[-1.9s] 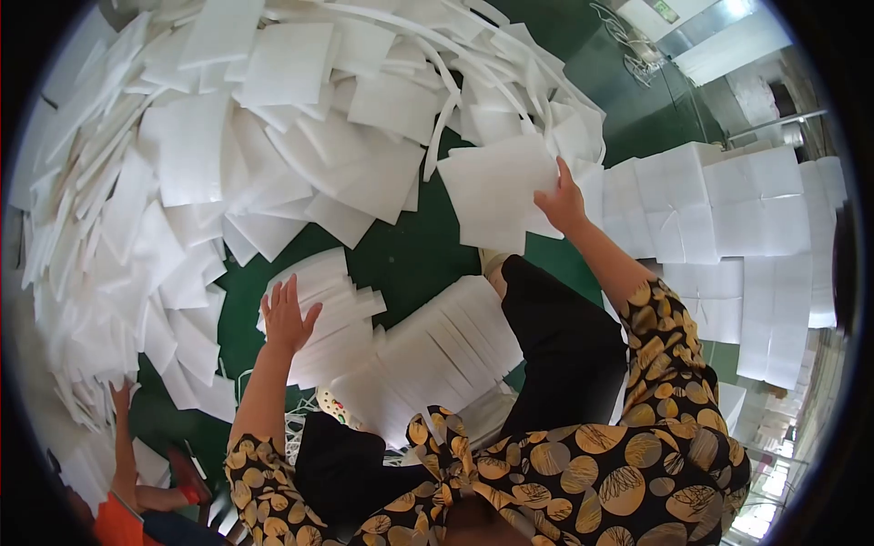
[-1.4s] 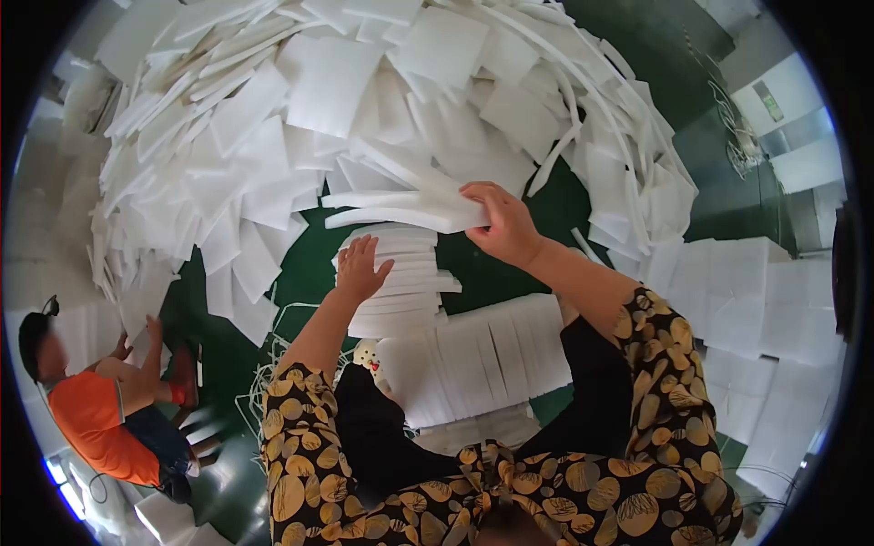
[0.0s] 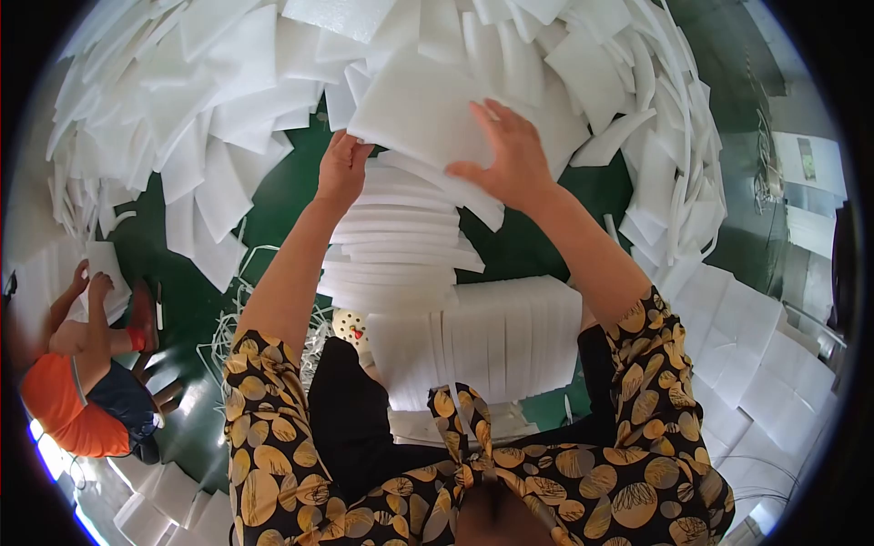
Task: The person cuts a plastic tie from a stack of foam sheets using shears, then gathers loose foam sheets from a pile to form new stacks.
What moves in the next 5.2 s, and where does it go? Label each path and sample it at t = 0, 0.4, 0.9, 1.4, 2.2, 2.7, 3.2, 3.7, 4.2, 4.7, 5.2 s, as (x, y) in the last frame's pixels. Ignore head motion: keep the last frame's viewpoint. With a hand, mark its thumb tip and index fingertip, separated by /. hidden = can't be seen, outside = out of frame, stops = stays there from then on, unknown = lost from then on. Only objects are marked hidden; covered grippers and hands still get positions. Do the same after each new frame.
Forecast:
small bunch of white foam sheets: (426, 126) (426, 147) (427, 146) (431, 168) hidden hidden hidden hidden hidden hidden hidden
thick stack of white foam sheets: (396, 239) (396, 239) (396, 239) (396, 239) (473, 328) (485, 314) (507, 340) (498, 327) (496, 343) (506, 347) (494, 341)
left hand: (368, 147)/(368, 131) (381, 158)/(370, 134) (384, 164)/(390, 145) (336, 311)/(341, 317) (394, 358)/(362, 327) (428, 338)/(401, 331) (392, 430)/(427, 394) (437, 407)/(422, 371) (475, 415)/(407, 380) (570, 429)/(597, 402) (584, 414)/(618, 379)
right hand: (462, 153)/(486, 101) (473, 165)/(466, 130) (452, 153)/(456, 132) (455, 175)/(455, 154) (575, 332)/(580, 304) (550, 352)/(592, 298) (639, 334)/(604, 328) (607, 332)/(581, 323) (609, 328)/(573, 313) (593, 307)/(555, 304) (592, 308)/(564, 311)

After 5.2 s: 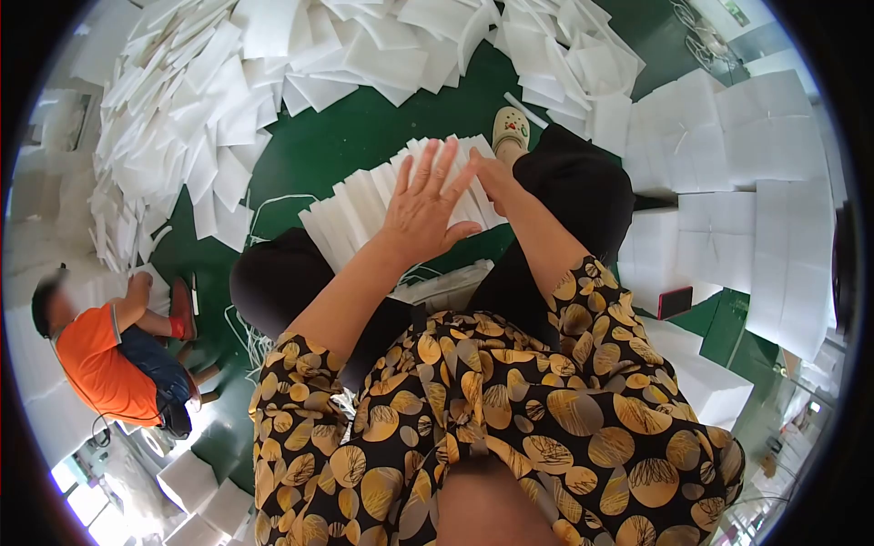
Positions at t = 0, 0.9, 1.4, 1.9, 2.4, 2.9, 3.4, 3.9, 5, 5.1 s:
thick stack of white foam sheets: (399, 202) (419, 202) (400, 210) (397, 213) (406, 216) (405, 218) (388, 225) (375, 230) (382, 222) (383, 221)
left hand: (475, 227)/(471, 164) (376, 216)/(327, 188) (330, 212)/(284, 213) (276, 218)/(319, 217) (386, 228)/(330, 229) (387, 227)/(326, 229) (361, 236)/(328, 247) (337, 233)/(325, 253) (442, 234)/(437, 198) (442, 233)/(437, 198)
right hand: (472, 150)/(466, 172) (474, 153)/(468, 168) (475, 150)/(471, 165) (469, 142)/(461, 165) (434, 196)/(467, 168) (435, 196)/(470, 173) (415, 197)/(428, 181) (399, 206)/(414, 185) (651, 451)/(639, 460) (711, 509)/(724, 520)

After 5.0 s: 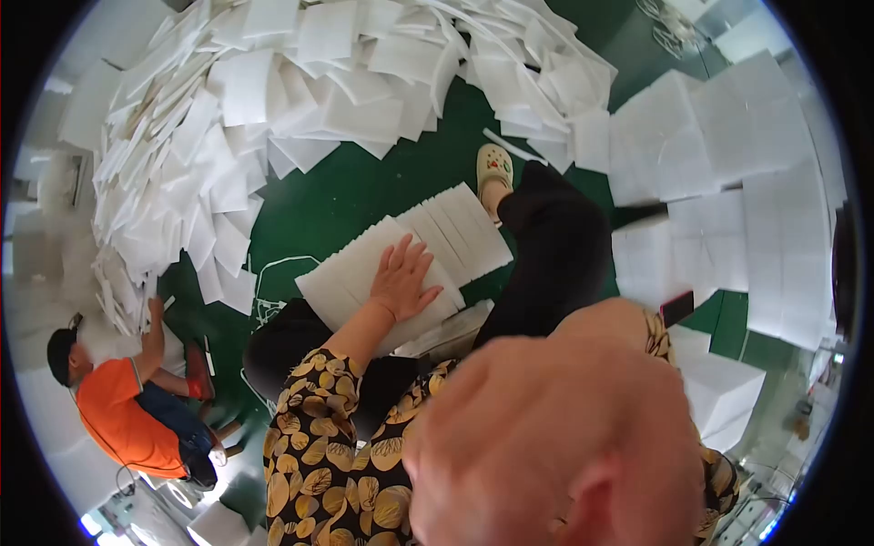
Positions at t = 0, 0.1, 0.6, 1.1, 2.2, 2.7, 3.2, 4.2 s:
thick stack of white foam sheets: (378, 284) (379, 283) (387, 274) (397, 254) (393, 251) (379, 263) stops
long thin white foam strip: hidden hidden (477, 19) (477, 19) (539, 70) (458, 19) (467, 22) (481, 26)
loose white rectangular foam sheets: hidden hidden hidden hidden (435, 106) (417, 52) (417, 52) (440, 55)
right hand: (526, 536)/(505, 543) outside (563, 126)/(563, 106) (575, 155)/(597, 141) (498, 133)/(498, 139) (426, 103)/(420, 120) unknown

